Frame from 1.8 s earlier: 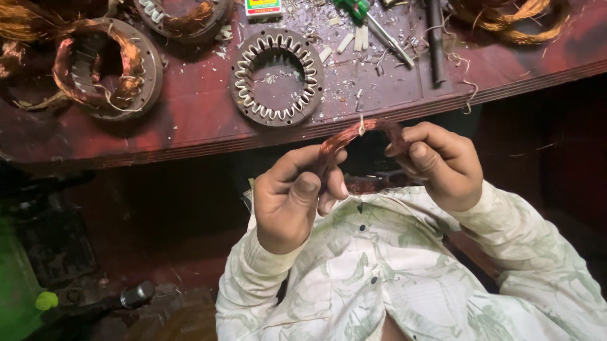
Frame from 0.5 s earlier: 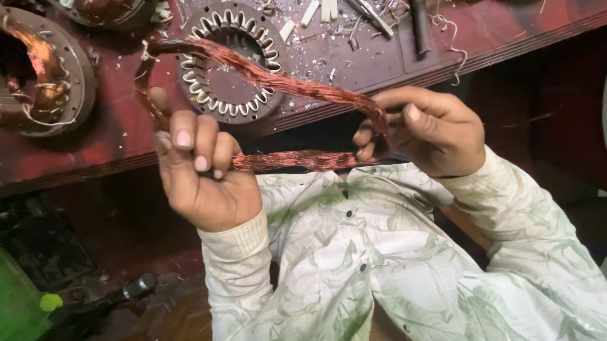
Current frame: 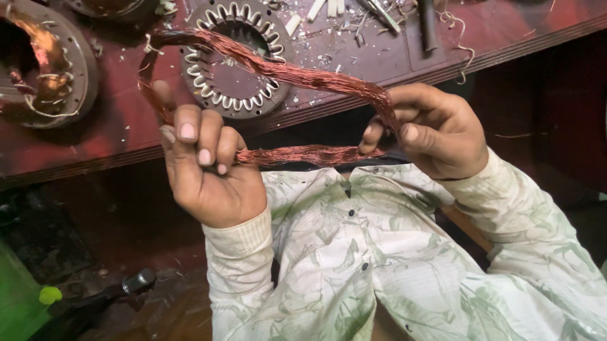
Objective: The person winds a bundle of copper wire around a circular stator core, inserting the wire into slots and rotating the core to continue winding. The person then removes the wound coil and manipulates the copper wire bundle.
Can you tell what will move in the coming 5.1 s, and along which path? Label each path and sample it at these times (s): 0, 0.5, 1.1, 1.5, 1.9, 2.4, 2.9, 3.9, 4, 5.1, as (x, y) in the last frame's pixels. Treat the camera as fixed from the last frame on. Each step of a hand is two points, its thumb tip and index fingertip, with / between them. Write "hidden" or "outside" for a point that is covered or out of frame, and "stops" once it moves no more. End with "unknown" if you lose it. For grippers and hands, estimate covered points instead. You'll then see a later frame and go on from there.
reddish copper wire coil: (270, 104) (327, 112) (366, 118) (388, 105) (393, 103) (342, 162) (350, 161) (380, 160) (378, 161) (360, 158)
left hand: (164, 130)/(165, 90) (158, 151)/(224, 119) (213, 152)/(246, 139) (269, 164)/(272, 112) (270, 167)/(270, 102) (319, 184)/(285, 113) (328, 182)/(303, 120) (287, 162)/(258, 96) (285, 160)/(258, 96) (359, 195)/(312, 130)
right hand: (410, 132)/(383, 101) (455, 107)/(455, 82) (492, 89)/(488, 73) (512, 60)/(517, 53) (518, 54)/(520, 46) (356, 175)/(342, 138) (363, 168)/(378, 146) (524, 41)/(535, 37) (525, 33)/(531, 31) (387, 131)/(375, 119)

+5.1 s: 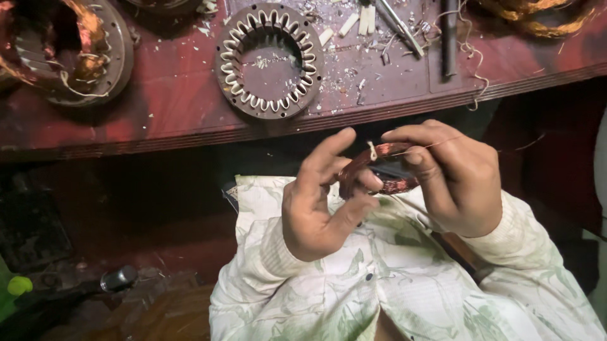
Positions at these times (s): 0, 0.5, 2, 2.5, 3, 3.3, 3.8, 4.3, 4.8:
reddish copper wire coil: (381, 168) (395, 171) (381, 163) (391, 161) (397, 145) (408, 125) (405, 118) (382, 110) (369, 95)
left hand: (377, 201)/(341, 136) (351, 185)/(358, 158) (352, 190)/(367, 178) (344, 197)/(347, 167) (335, 194)/(349, 169) (341, 194)/(353, 154) (359, 209)/(367, 152) (343, 190)/(342, 129) (304, 162)/(287, 110)
right hand: (408, 146)/(396, 134) (431, 155)/(428, 154) (417, 164)/(416, 163) (455, 151)/(438, 147) (466, 99)/(442, 115) (484, 76)/(457, 93) (442, 79)/(431, 68) (431, 81)/(415, 62) (454, 93)/(425, 86)

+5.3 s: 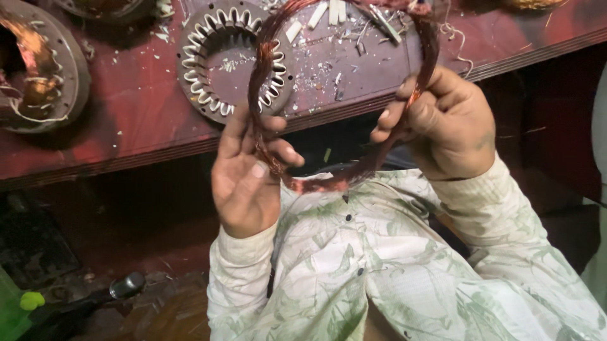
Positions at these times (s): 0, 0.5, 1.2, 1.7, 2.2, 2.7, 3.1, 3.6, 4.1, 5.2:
reddish copper wire coil: (341, 90) (339, 112) (383, 143) (368, 155) (338, 145) (350, 161) (347, 165) (357, 178) (361, 181) (363, 187)
left hand: (261, 164)/(248, 105) (263, 156)/(252, 113) (378, 234)/(359, 171) (311, 168)/(320, 146) (261, 144)/(286, 137) (282, 160)/(300, 146) (296, 164)/(307, 154) (299, 169)/(312, 161) (305, 170)/(317, 162) (311, 176)/(326, 171)
right hand: (421, 102)/(407, 99) (435, 120)/(412, 116) (434, 198)/(428, 178) (371, 178)/(373, 165) (444, 102)/(458, 61) (406, 123)/(408, 98) (409, 126)/(414, 111) (429, 115)/(420, 113) (415, 133)/(416, 121) (420, 147)/(433, 128)

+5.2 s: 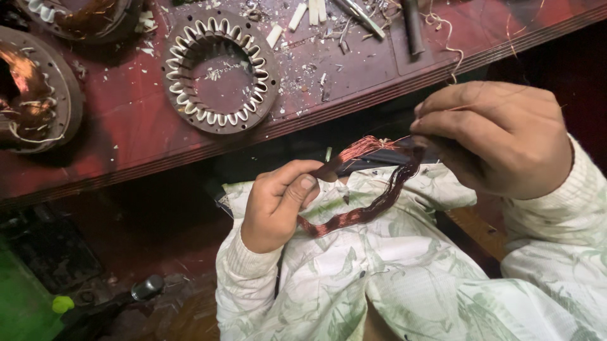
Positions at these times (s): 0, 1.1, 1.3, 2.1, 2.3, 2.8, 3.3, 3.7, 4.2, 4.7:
reddish copper wire coil: (360, 185) (356, 182) (348, 150) (388, 88) (426, 90) (403, 83) (384, 133) (402, 159) (423, 168) (437, 190)
left hand: (310, 177)/(326, 171) (316, 176)/(330, 167) (304, 172)/(324, 155) (280, 57)/(323, 63) (313, 25)/(347, 29) (290, 48)/(324, 60) (282, 127)/(293, 116) (320, 97)/(336, 106) (422, 222)/(406, 175) (402, 171)/(427, 145)
right hand: (415, 141)/(425, 122) (356, 180)/(346, 171) (339, 222)/(328, 214) outside/(339, 334) outside (547, 72)/(454, 69) (531, 85)/(494, 140) (536, 125)/(502, 168) (539, 148)/(503, 181) (474, 186)/(457, 214)

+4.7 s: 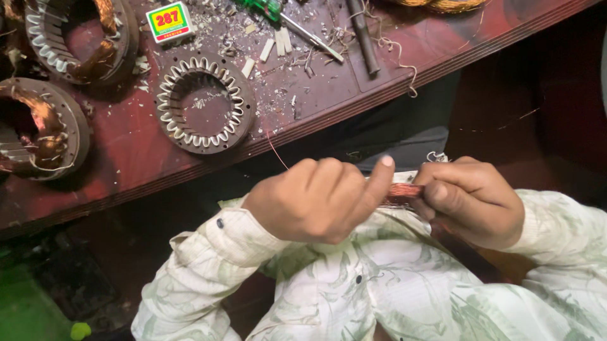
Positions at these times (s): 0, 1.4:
reddish copper wire coil: (398, 192) (395, 134)
left hand: (361, 177)/(377, 151) (280, 154)/(305, 168)
right hand: (435, 186)/(428, 215) (555, 59)/(515, 124)

